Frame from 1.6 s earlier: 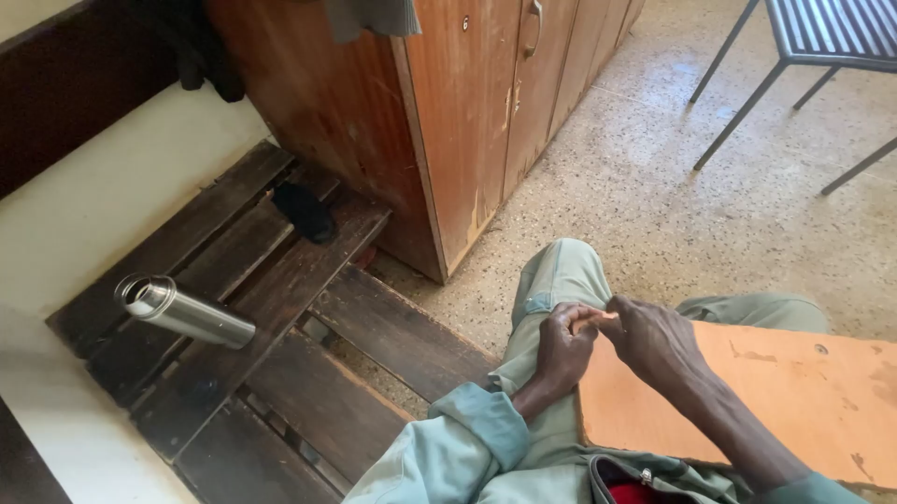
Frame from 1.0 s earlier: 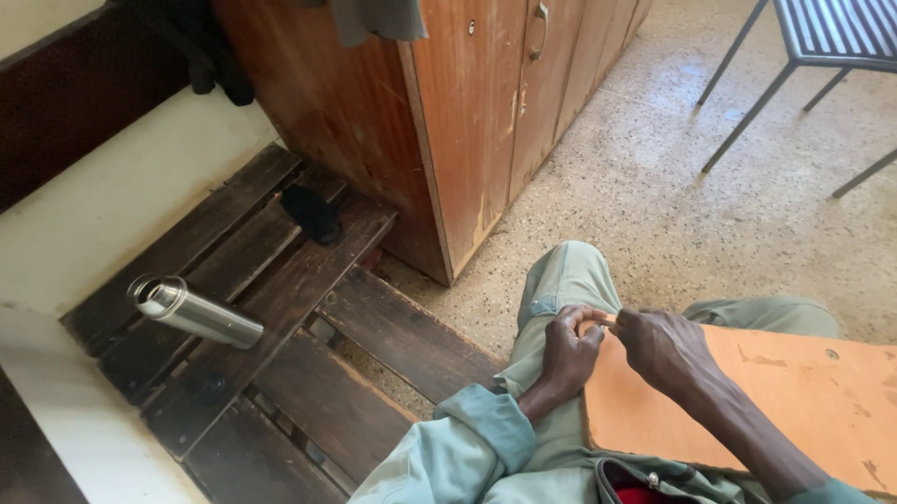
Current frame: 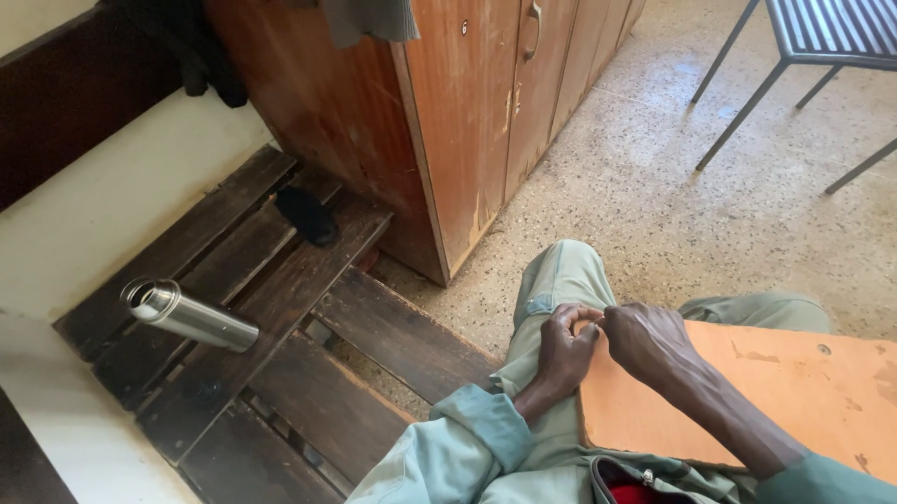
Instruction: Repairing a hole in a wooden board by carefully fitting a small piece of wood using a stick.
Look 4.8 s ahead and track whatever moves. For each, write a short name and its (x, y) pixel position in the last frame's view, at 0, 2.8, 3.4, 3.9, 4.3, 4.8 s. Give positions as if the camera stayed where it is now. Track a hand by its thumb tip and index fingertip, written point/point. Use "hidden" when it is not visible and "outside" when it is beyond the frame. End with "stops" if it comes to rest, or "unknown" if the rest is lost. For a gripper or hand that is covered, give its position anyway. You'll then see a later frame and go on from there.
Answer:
thin wooden stick: hidden hidden (578, 311) (590, 306) (599, 302) (601, 307)
small metal piece: hidden (499, 245) (498, 233) (524, 252) (573, 309) (584, 305)
left hand: (592, 327)/(603, 317) (491, 245)/(496, 220) (492, 228)/(508, 203) (524, 246)/(526, 227) (580, 305)/(578, 302) (583, 308)/(585, 301)
right hand: (624, 334)/(619, 340) (594, 413)/(596, 416) (579, 312)/(586, 308) (587, 312)/(591, 306) (590, 308)/(594, 302) (607, 308)/(602, 304)

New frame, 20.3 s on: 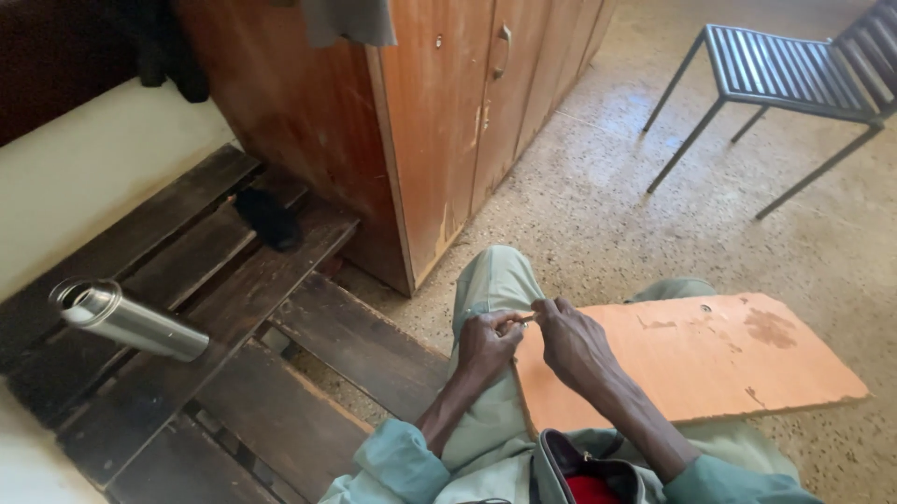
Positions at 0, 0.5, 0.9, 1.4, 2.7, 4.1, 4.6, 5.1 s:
right hand: (544, 322)/(539, 314) (539, 327)/(535, 322) (532, 320)/(540, 317) (538, 315)/(553, 324) (545, 337)/(545, 330) (538, 330)/(542, 332) (542, 334)/(538, 329) (534, 316)/(533, 315)

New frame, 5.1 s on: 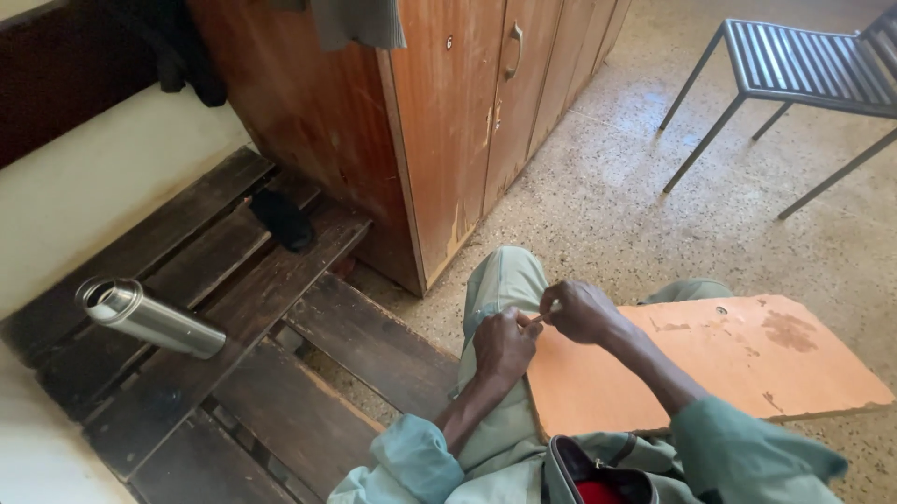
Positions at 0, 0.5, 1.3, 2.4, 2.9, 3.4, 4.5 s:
right hand: (545, 318)/(544, 316) (536, 322)/(536, 317) (537, 346)/(527, 338) (548, 354)/(540, 336) (560, 331)/(558, 326) (565, 335)/(559, 327) (549, 325)/(544, 323)

